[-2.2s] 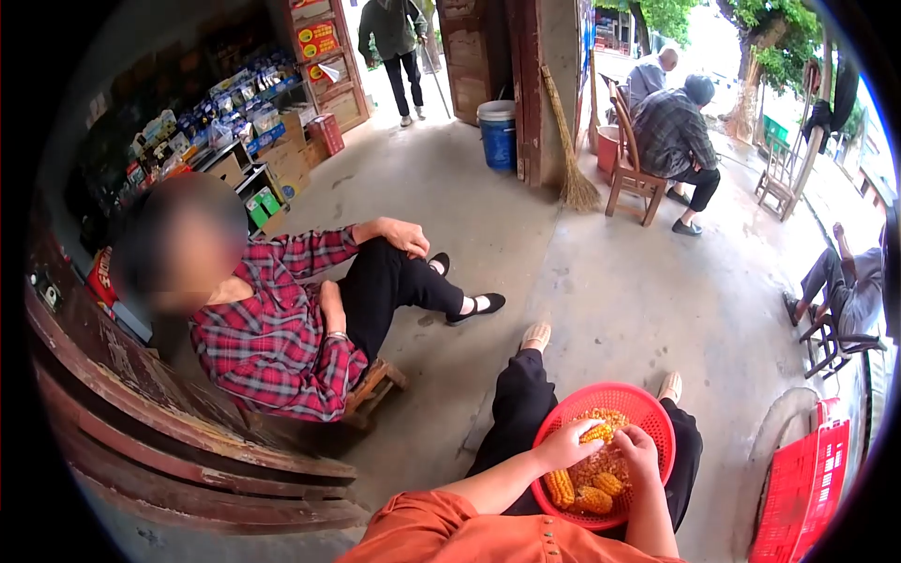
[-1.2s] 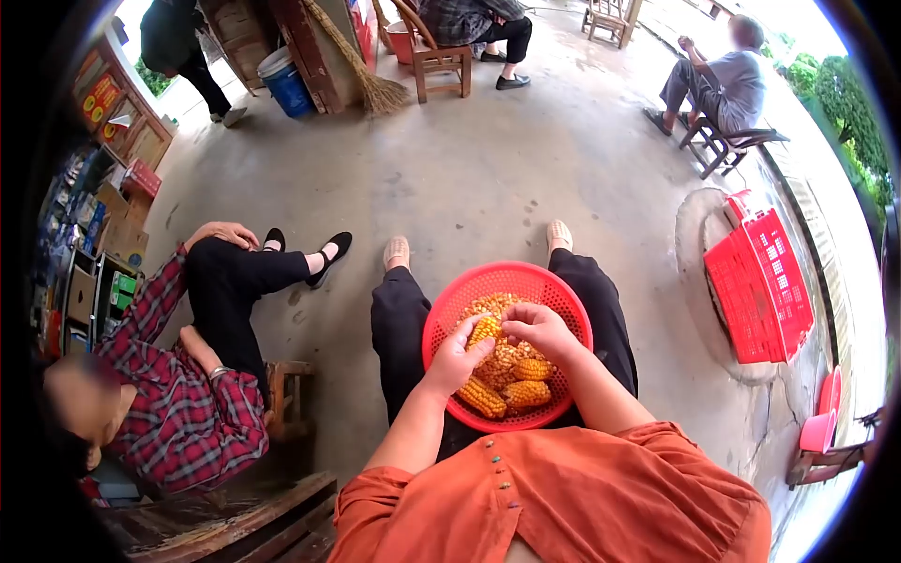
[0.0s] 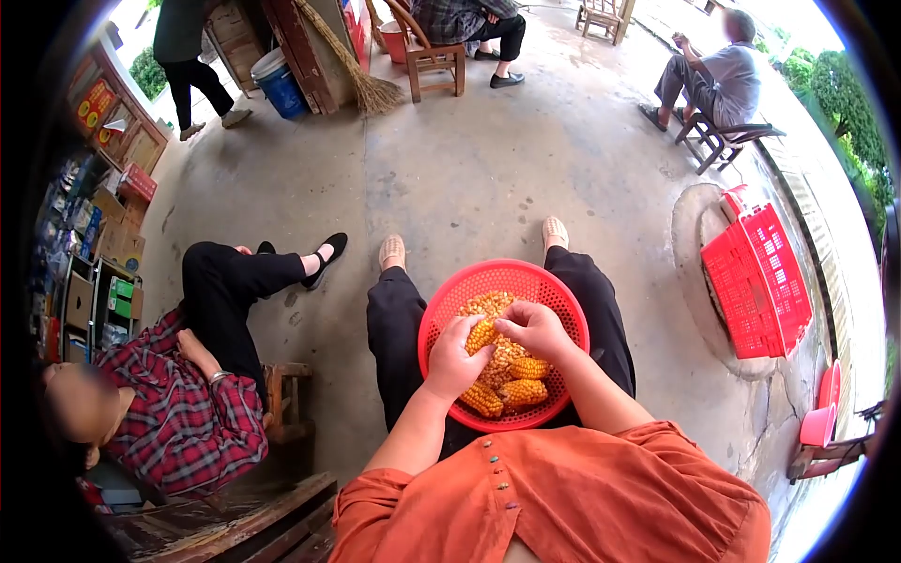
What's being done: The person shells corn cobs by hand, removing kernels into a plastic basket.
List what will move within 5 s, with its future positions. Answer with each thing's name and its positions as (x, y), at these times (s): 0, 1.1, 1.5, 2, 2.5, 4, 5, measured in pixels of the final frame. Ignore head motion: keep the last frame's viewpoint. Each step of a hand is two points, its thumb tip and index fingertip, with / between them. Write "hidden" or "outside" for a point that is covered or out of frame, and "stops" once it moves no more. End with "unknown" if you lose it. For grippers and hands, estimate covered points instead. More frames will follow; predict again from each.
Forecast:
left hand: (491, 347)/(482, 318) (492, 354)/(492, 325) (479, 335)/(473, 310) (470, 333)/(468, 315) (468, 338)/(469, 315) (469, 331)/(471, 312) (469, 331)/(467, 308)
right hand: (497, 321)/(504, 325) (506, 333)/(505, 325) (504, 333)/(499, 312) (485, 341)/(494, 307) (483, 345)/(483, 316) (484, 350)/(488, 311) (481, 347)/(490, 315)

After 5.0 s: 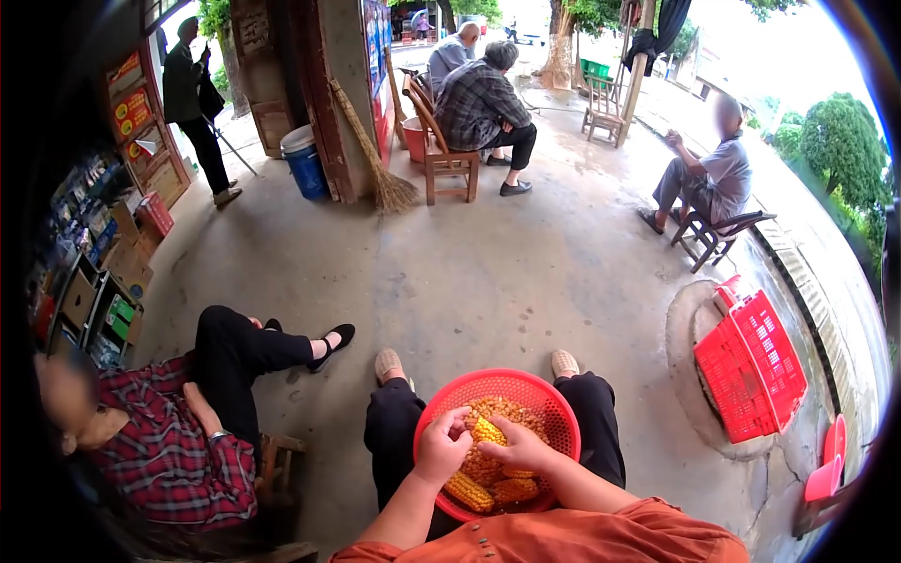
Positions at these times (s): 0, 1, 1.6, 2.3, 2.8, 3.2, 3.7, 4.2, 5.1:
partly shelled yellow corn cob: (486, 432) (506, 440) (505, 438) (500, 439) (502, 434) (501, 441) (498, 447) (500, 450) (495, 440)
left hand: (468, 432)/(468, 412) (482, 436)/(485, 428) (481, 440)/(484, 424) (473, 435)/(481, 423) (482, 439)/(483, 421) (481, 443)/(485, 427) (479, 446)/(491, 430) (480, 448)/(489, 436) (479, 430)/(482, 424)
right hand: (478, 446)/(488, 419) (500, 450)/(497, 430) (501, 450)/(498, 429) (494, 455)/(497, 427) (497, 448)/(497, 426) (497, 457)/(498, 426) (493, 462)/(496, 432) (494, 466)/(495, 435) (487, 453)/(495, 422)

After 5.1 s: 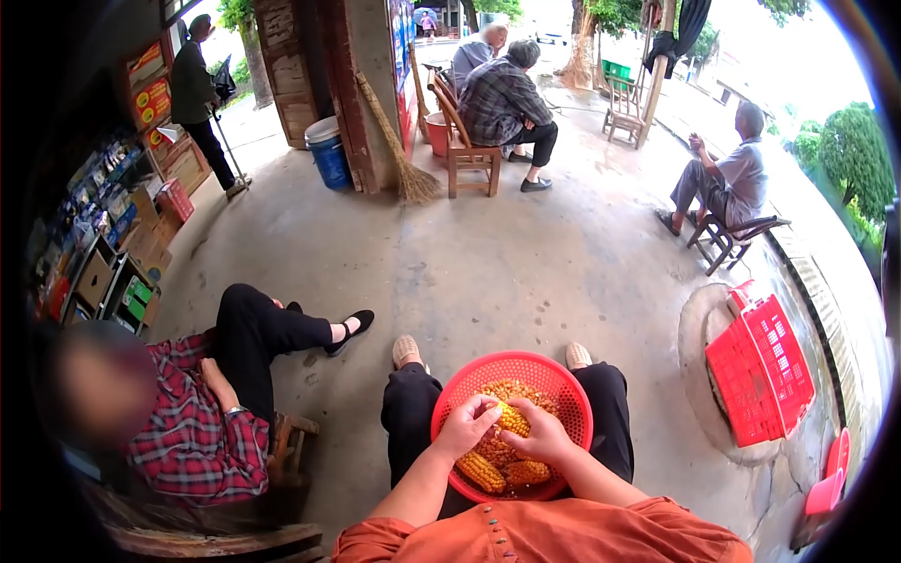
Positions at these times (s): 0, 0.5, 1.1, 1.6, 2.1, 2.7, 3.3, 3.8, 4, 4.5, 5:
left hand: (496, 409)/(500, 404) (495, 412)/(499, 402) (491, 417)/(499, 406) (488, 420)/(499, 409) (494, 411)/(500, 406) (494, 420)/(500, 411) (496, 420)/(496, 411) (498, 427)/(502, 415) (501, 431)/(510, 417) (499, 430)/(510, 416) (493, 418)/(501, 408)

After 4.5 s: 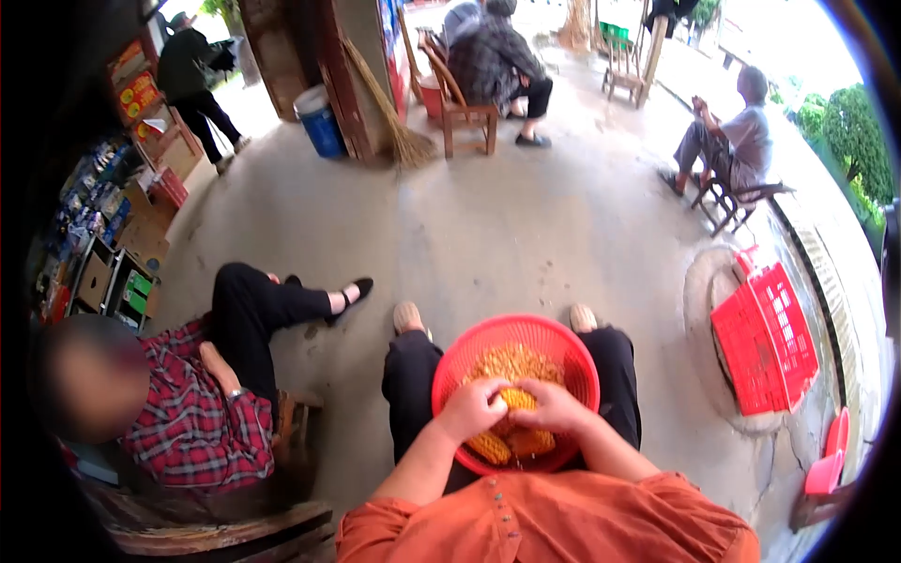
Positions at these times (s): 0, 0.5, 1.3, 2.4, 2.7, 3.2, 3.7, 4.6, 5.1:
left hand: (502, 399)/(513, 383) (496, 386)/(504, 375) (506, 405)/(514, 390) (502, 401)/(512, 394) (497, 400)/(507, 388) (488, 397)/(502, 386) (496, 389)/(505, 378) (488, 389)/(497, 374) (494, 378)/(498, 371)

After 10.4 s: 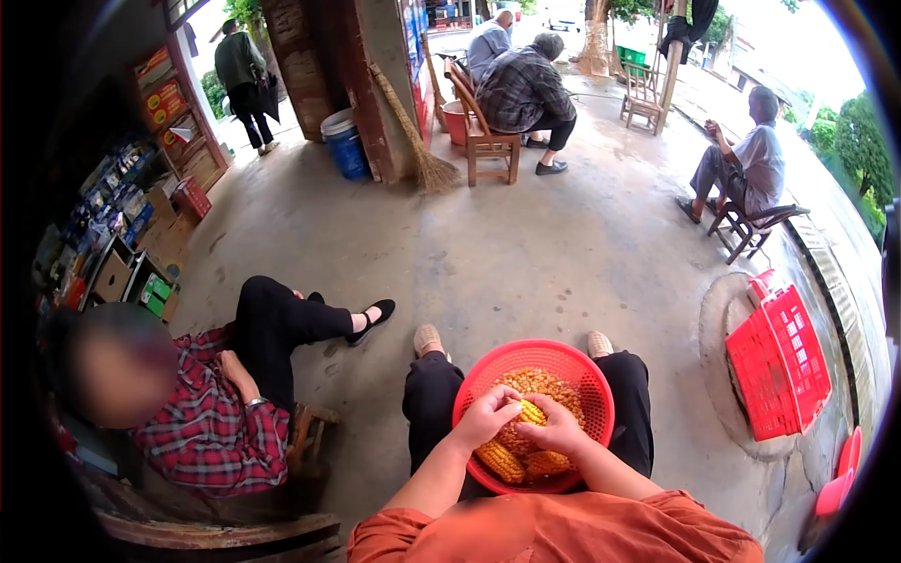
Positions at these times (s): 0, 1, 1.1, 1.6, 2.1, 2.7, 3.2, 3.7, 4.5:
partly shelled yellow corn cob: (531, 414) (524, 404) (523, 404) (528, 404) (528, 395) (531, 397) (527, 399) (523, 386) (502, 386)
left hand: (517, 404)/(519, 397) (513, 402)/(512, 394) (513, 405)/(513, 395) (510, 404)/(511, 393) (507, 400)/(509, 387) (511, 404)/(510, 394) (505, 408)/(507, 395) (521, 398)/(526, 379) (510, 394)/(511, 376)
right hand: (515, 427)/(520, 401) (518, 416)/(515, 401) (517, 416)/(514, 400) (525, 407)/(522, 396) (542, 385)/(534, 385) (532, 393)/(532, 388) (530, 395)/(528, 393) (528, 400)/(530, 376) (522, 375)/(521, 373)

